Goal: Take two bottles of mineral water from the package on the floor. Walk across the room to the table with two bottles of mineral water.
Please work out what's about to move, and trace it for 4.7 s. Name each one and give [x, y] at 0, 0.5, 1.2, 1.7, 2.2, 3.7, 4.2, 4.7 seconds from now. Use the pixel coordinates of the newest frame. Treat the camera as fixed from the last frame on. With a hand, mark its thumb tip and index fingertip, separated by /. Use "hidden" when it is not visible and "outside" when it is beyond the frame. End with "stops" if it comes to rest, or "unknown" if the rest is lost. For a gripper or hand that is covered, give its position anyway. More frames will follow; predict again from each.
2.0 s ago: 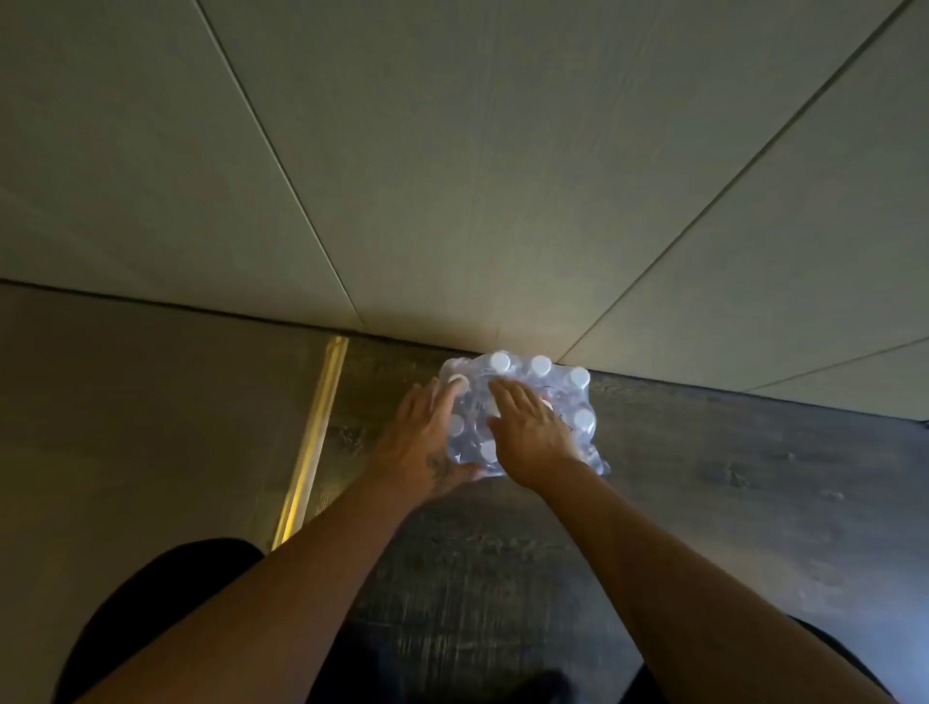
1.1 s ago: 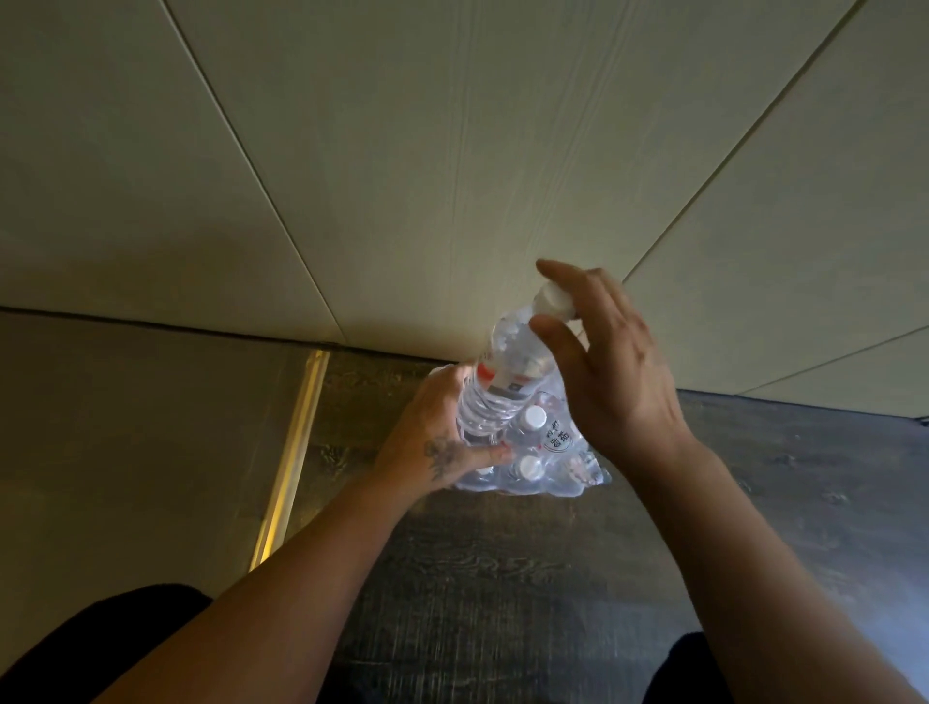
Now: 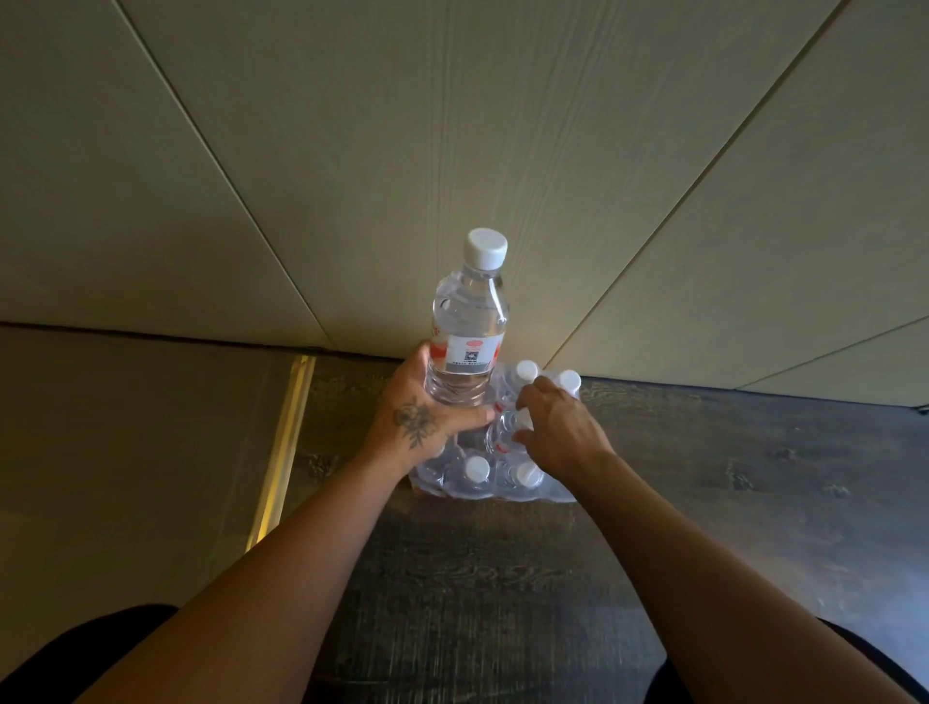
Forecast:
clear water bottle with red-and-white label: [467, 334] [455, 323] [509, 327] [503, 320] [507, 315] hidden hidden hidden
clear water bottle with red-and-white label: [518, 427] [547, 367] [569, 339] [562, 340] [564, 333] hidden hidden hidden
left hand: [498, 411]/[459, 353] [492, 411]/[460, 353] [552, 410]/[517, 340] [540, 404]/[500, 343] [539, 404]/[506, 333] unknown
right hand: [517, 432]/[519, 401] [573, 310]/[582, 294] [561, 309]/[577, 283] [514, 385]/[537, 335] [511, 383]/[540, 337] unknown

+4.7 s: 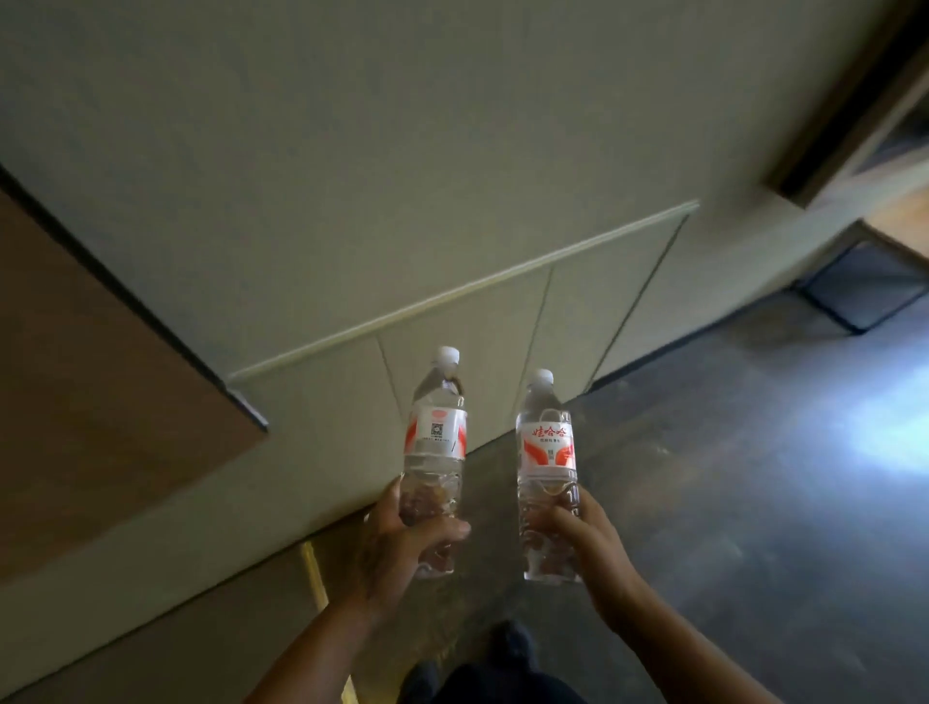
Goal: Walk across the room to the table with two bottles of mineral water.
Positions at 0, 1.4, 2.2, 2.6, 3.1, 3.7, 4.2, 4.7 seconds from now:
clear water bottle with red-and-white label: [434, 460] outside outside outside outside outside outside outside
clear water bottle with red-and-white label: [547, 475] outside outside outside outside outside outside outside
left hand: [463, 531]/[447, 482] outside outside outside outside outside outside outside
right hand: [534, 528]/[529, 498] outside outside outside outside outside outside outside

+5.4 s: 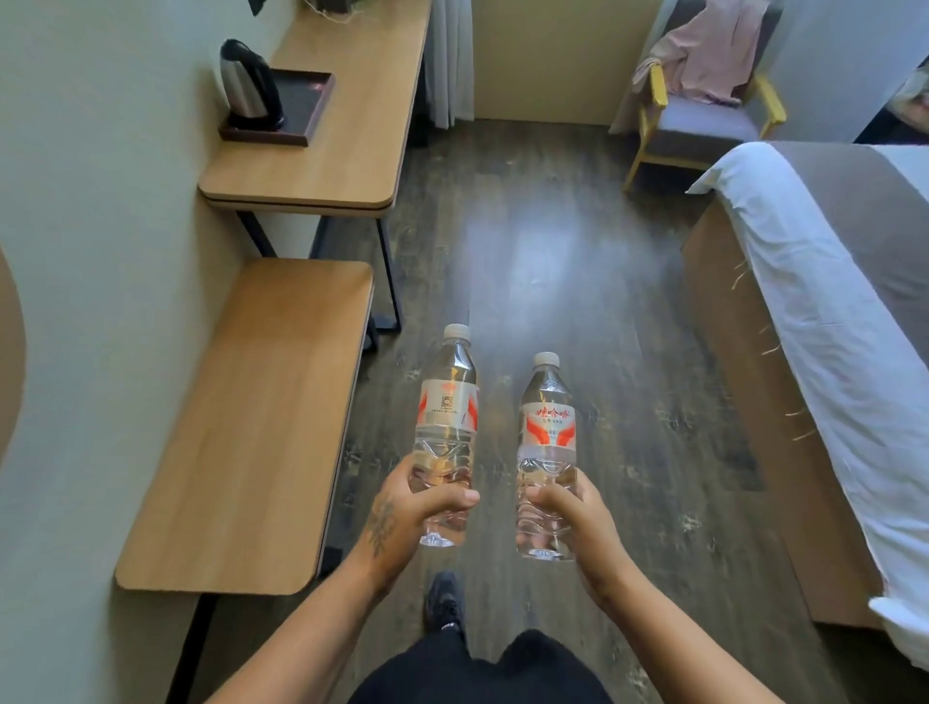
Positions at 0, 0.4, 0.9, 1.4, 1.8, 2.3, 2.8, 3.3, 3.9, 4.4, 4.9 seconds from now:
clear water bottle with red-and-white label: [446, 434] [447, 292] [486, 155] [491, 103] [481, 50] [480, 11] outside outside outside outside outside
clear water bottle with red-and-white label: [547, 453] [530, 309] [550, 179] [549, 123] [531, 69] [530, 28] outside outside outside outside outside
left hand: [473, 500]/[460, 467] [468, 328]/[458, 325] [507, 171]/[492, 187] [509, 114]/[498, 133] [494, 60]/[488, 77] [492, 18]/[485, 36] outside outside outside outside outside
right hand: [529, 498]/[526, 473] [514, 335]/[513, 333] [540, 191]/[534, 203] [539, 130]/[537, 145] [522, 71]/[521, 94] [521, 30]/[521, 51] outside/[527, 14] outside outside outside outside

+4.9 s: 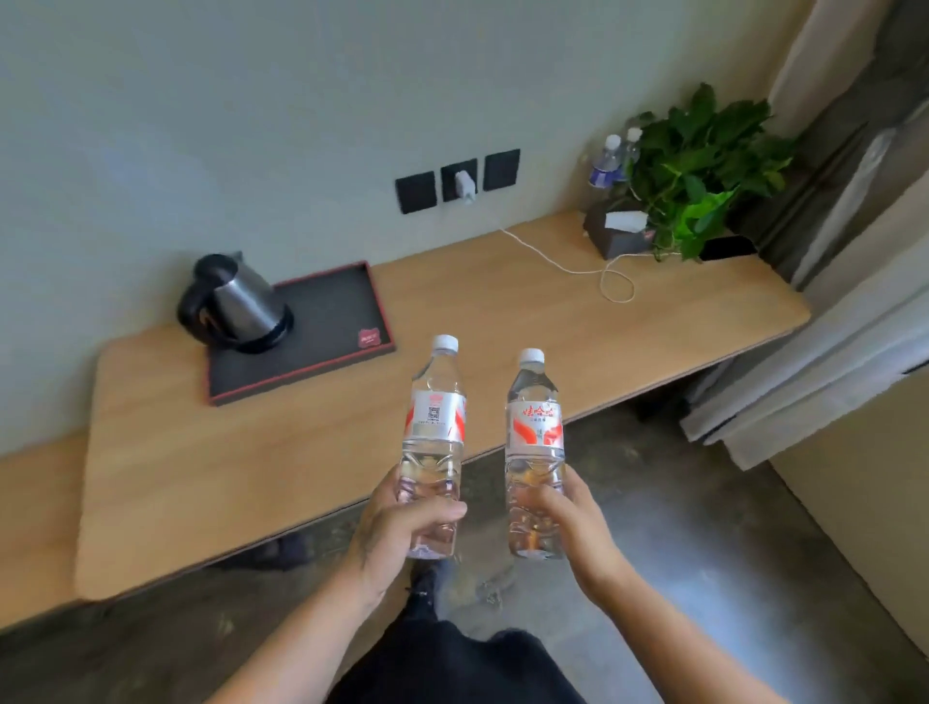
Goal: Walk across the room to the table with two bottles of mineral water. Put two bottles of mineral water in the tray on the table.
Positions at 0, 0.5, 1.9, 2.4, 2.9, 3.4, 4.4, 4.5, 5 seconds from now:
clear water bottle with red-and-white label: [434, 444] [329, 433] [258, 291] [296, 237] [322, 266] [324, 264] [310, 249] stops
clear water bottle with red-and-white label: [534, 451] [424, 424] [329, 299] [339, 239] [353, 259] [355, 250] [336, 240] stops
left hand: [463, 516]/[451, 488] [364, 490]/[357, 472] [278, 320]/[282, 327] [316, 277]/[303, 255] [340, 293]/[323, 274] [344, 292]/[325, 275] [305, 228]/[309, 216] [310, 226]/[307, 216] [323, 255]/[294, 235]
right hand: [523, 497]/[519, 467] [416, 470]/[418, 445] [323, 325]/[327, 324] [336, 280]/[334, 256] [346, 289]/[344, 265] [346, 286]/[346, 261] [336, 224]/[335, 213] [336, 225]/[335, 214] [337, 248]/[343, 215]

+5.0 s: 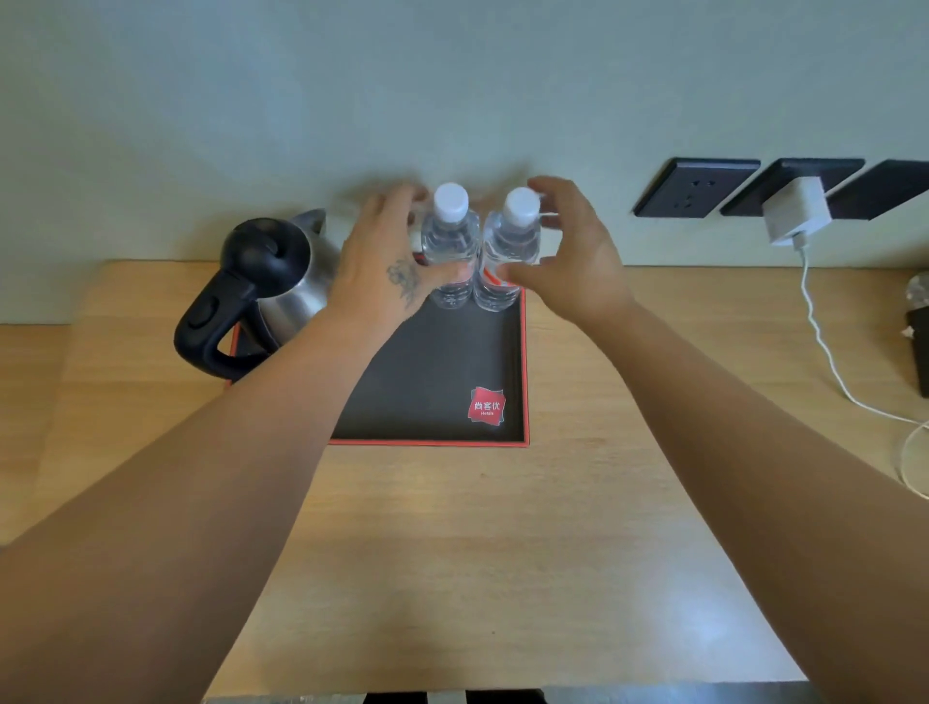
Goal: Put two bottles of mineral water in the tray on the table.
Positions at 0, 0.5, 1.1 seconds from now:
left hand: [470, 273]/[427, 207] [461, 298]/[436, 278] [465, 296]/[437, 279]
right hand: [501, 269]/[533, 197] [489, 313]/[520, 264] [495, 300]/[525, 259]

